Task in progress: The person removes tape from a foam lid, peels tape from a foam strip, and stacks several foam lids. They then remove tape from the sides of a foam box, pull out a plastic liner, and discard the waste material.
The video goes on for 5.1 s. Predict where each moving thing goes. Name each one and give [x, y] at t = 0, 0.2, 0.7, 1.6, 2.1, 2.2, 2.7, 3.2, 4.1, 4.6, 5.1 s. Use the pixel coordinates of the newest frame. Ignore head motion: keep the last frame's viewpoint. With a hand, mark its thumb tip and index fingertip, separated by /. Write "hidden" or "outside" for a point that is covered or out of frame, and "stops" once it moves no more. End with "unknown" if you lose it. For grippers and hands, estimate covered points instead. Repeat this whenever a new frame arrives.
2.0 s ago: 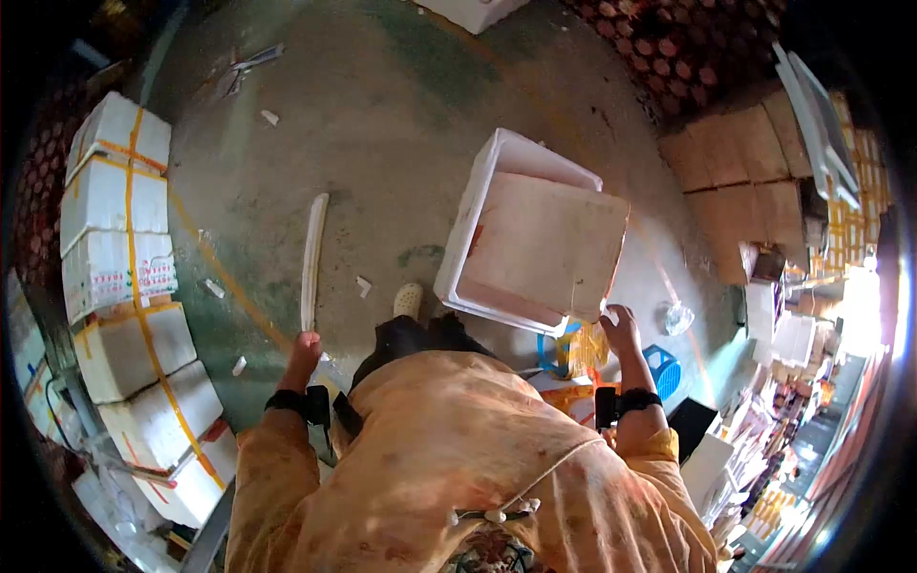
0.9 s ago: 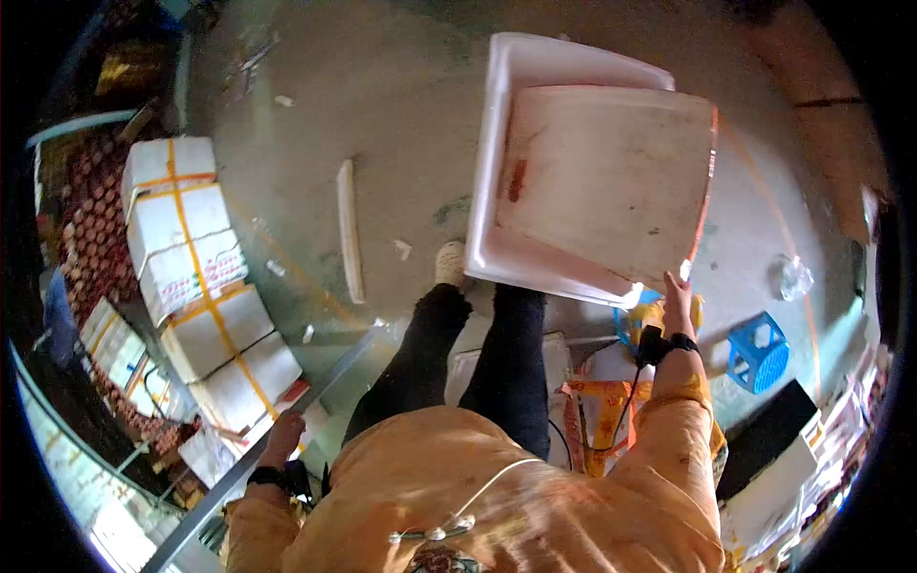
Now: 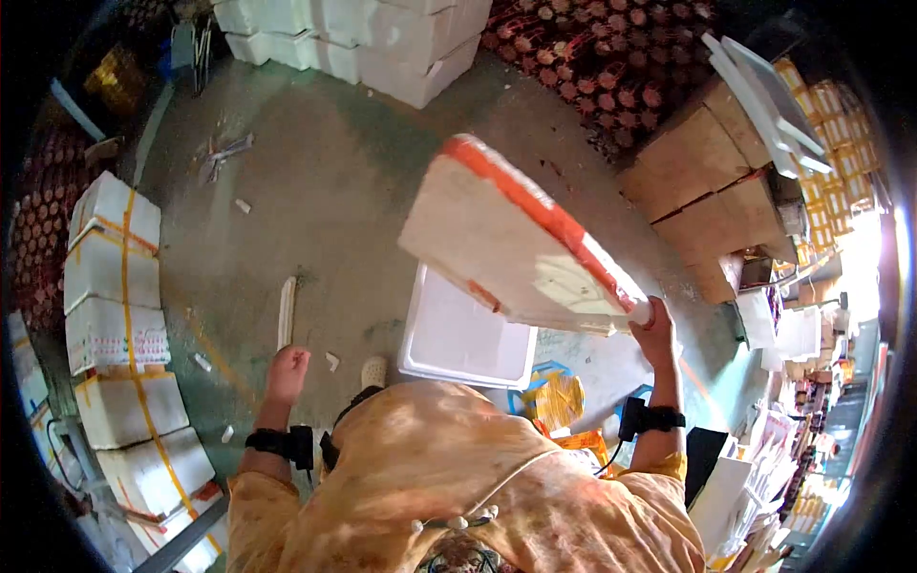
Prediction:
white foam lid: [513, 246] [451, 246] [380, 305] [419, 308] [459, 319] [460, 325] [453, 335] [466, 342] [484, 307] [452, 254] [405, 297]
short red tape scrap: hidden hidden [434, 273] [442, 268] [474, 276] [469, 290] [465, 273] [479, 260] [435, 357] stops
left hand: [306, 358]/[302, 352] [307, 318]/[293, 294] [335, 299]/[325, 263] [365, 314]/[357, 280] [386, 327]/[380, 288] [388, 332]/[384, 293] [386, 344]/[384, 305] [385, 341]/[384, 317] [293, 271]/[283, 249] [301, 282]/[297, 268] [375, 305]/[383, 277]
right hand: [632, 325]/[644, 301] [589, 316]/[603, 286] [491, 304]/[491, 268] [417, 269]/[417, 261] [476, 293]/[469, 223] [472, 322]/[448, 285] [453, 282]/[450, 270] [489, 279]/[489, 273] [682, 264]/[668, 262] [591, 291]/[631, 236] [432, 310]/[424, 277]

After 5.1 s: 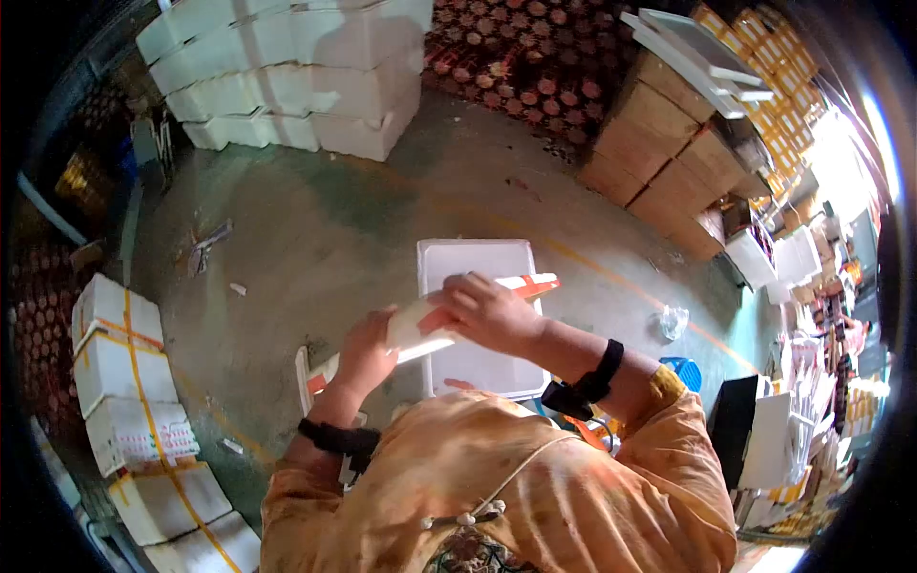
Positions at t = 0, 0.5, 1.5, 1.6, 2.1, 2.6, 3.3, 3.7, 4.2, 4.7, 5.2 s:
white foam lid: [423, 324] [436, 330] [403, 306] [403, 306] [391, 297] [339, 363] [231, 436] [210, 482] [216, 512] outside [329, 524]
left hand: [398, 339]/[400, 312] [389, 332]/[391, 314] [373, 320]/[364, 292] [374, 320]/[367, 289] [326, 327]/[314, 299] [308, 411]/[286, 385] [229, 520]/[214, 521] [258, 568]/outside [300, 569]/outside [346, 521]/[353, 542] [293, 492]/[293, 495]
right hand: [450, 326]/[436, 299] [515, 242]/[498, 231] [435, 271]/[449, 255] [435, 263]/[447, 253] [502, 284]/[486, 269] [389, 335]/[394, 312] [254, 222]/[252, 231] [178, 256]/[171, 254] [176, 441]/[160, 450] [245, 521]/[232, 528] [257, 488]/[251, 494]

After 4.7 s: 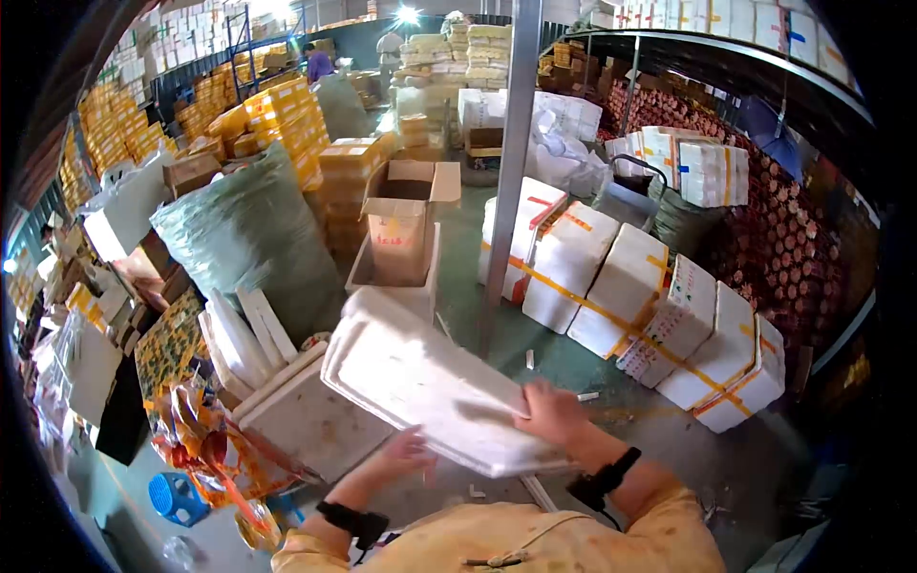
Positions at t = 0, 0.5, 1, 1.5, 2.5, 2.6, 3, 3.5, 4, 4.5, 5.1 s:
white foam lid: [437, 390] [432, 473] [446, 542] [448, 554] [437, 556] [442, 558] [443, 569] [445, 521] [384, 540] [480, 551] [476, 563]
long red tape strip: hidden hidden [496, 515] [483, 522] [456, 536] [474, 542] [499, 539] [540, 405] [444, 455] [447, 547] [439, 567]
left hand: [428, 460]/[422, 429] [474, 491]/[479, 476] [481, 550]/[473, 532] [488, 542]/[461, 527] [491, 554]/[474, 538] [500, 546]/[484, 531] [524, 551]/[513, 543] outside outside/[438, 569] [471, 570]/[454, 550] outside/[460, 553]
right hand: [521, 417]/[532, 399] [508, 481]/[515, 468] [549, 511]/[549, 508] [515, 515]/[500, 510] [513, 532]/[510, 527] [520, 543]/[518, 537] [546, 538]/[549, 533] [621, 334]/[623, 329] [627, 374]/[622, 370] [546, 533]/[549, 530] [536, 531]/[537, 528]

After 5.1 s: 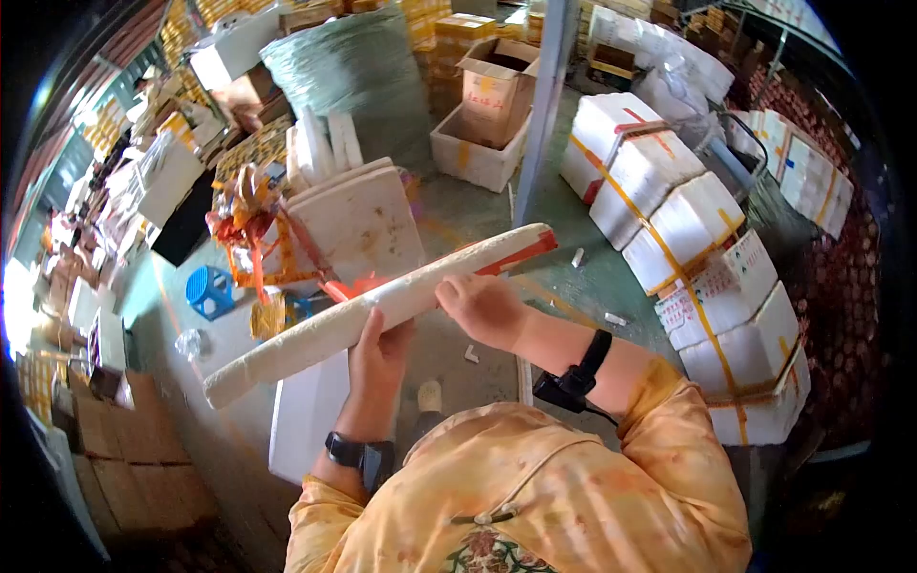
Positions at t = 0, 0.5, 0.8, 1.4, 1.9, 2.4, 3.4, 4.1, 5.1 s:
white foam lid: [384, 307] [395, 295] [381, 309] [379, 294] [373, 293] [377, 299] [373, 296] [380, 311] [343, 296]
long red tape strip: [351, 288] [354, 287] [337, 283] [337, 281] hidden hidden [346, 282] hidden [364, 248]
left hand: [373, 309]/[378, 293] [365, 310]/[366, 289] [380, 315]/[376, 290] [346, 308]/[348, 286] [319, 316]/[329, 301] [329, 313]/[339, 301] [319, 313]/[328, 300] [306, 333]/[316, 323] [329, 340]/[326, 325]
right hand: [451, 303]/[453, 299] [446, 303]/[457, 295] [448, 310]/[457, 304] [476, 283]/[480, 275] [506, 267]/[515, 254] [519, 258]/[518, 252] [541, 209]/[546, 211] [508, 274]/[519, 274] [567, 212]/[560, 209]

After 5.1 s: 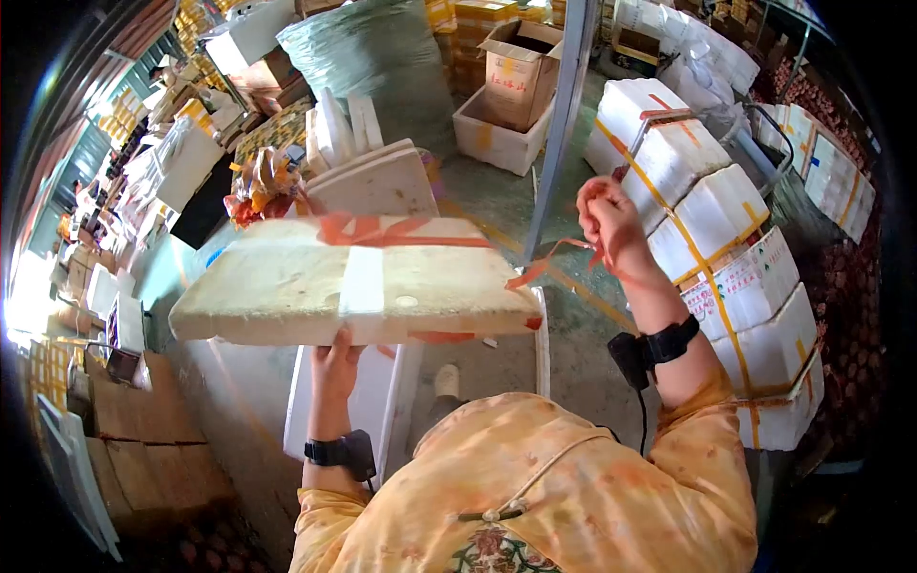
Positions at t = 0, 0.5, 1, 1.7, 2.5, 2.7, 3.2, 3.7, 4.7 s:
white foam lid: [358, 282] [370, 284] [353, 295] [313, 293] [229, 280] [222, 300] [209, 314] [240, 307] [248, 336]
long red tape strip: [380, 233] [369, 234] [351, 242] [318, 236] [215, 240] [210, 270] [184, 284] [236, 275] [226, 326]
left hand: [343, 327]/[341, 311] [340, 311]/[340, 292] [354, 323]/[348, 300] [335, 324]/[329, 304] [216, 323]/[213, 311] [219, 325]/[214, 314] [219, 343]/[212, 334] [191, 383]/[192, 367] [195, 407]/[195, 390]
right hand: [590, 201]/[583, 198] [492, 292]/[498, 281] [495, 278]/[498, 278] [451, 275]/[453, 267] [328, 221]/[334, 215] [317, 217]/[319, 211] [291, 203]/[293, 201] [356, 131]/[348, 135] [248, 286]/[233, 268]

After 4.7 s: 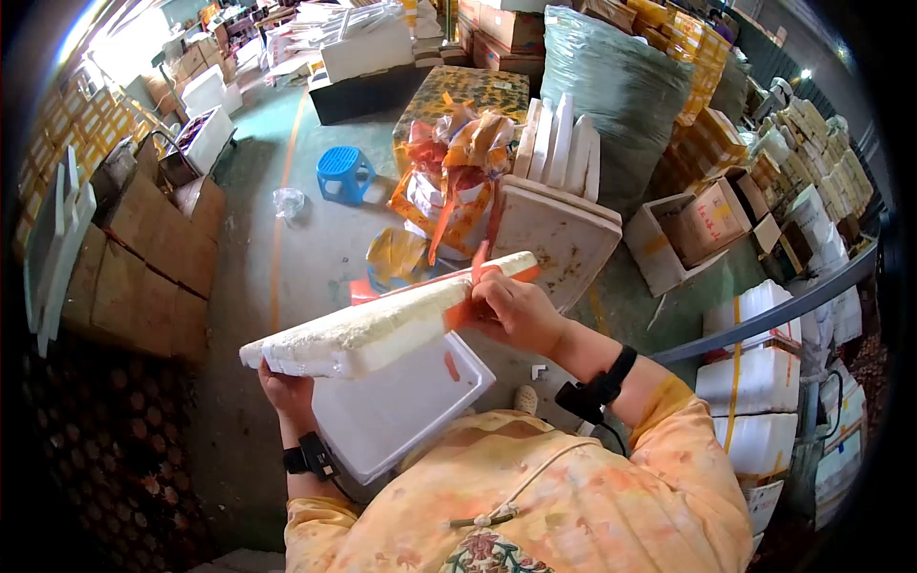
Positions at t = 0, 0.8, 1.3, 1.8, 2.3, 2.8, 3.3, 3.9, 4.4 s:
white foam lid: [387, 324] [413, 307] [440, 291] [362, 296] [388, 288] [377, 298] [384, 284] [358, 289] [412, 301]
long red tape strip: [365, 292] [463, 359] [512, 325] [537, 319] [461, 303] [456, 306] [504, 307] [560, 291] [489, 290]
left hand: [263, 355]/[275, 338] [439, 318]/[435, 312] [312, 268]/[329, 260] [263, 282]/[276, 271] [346, 283]/[349, 277] [369, 298]/[367, 287] [344, 293]/[341, 284] [250, 331]/[260, 318] [268, 312]/[284, 296]
right hand: [477, 322]/[481, 295] [447, 330]/[452, 328] [603, 312]/[611, 315] [677, 315]/[683, 316] [475, 311]/[475, 300] [466, 313]/[465, 302] [528, 280]/[528, 282] [664, 282]/[670, 276] [487, 296]/[499, 271]

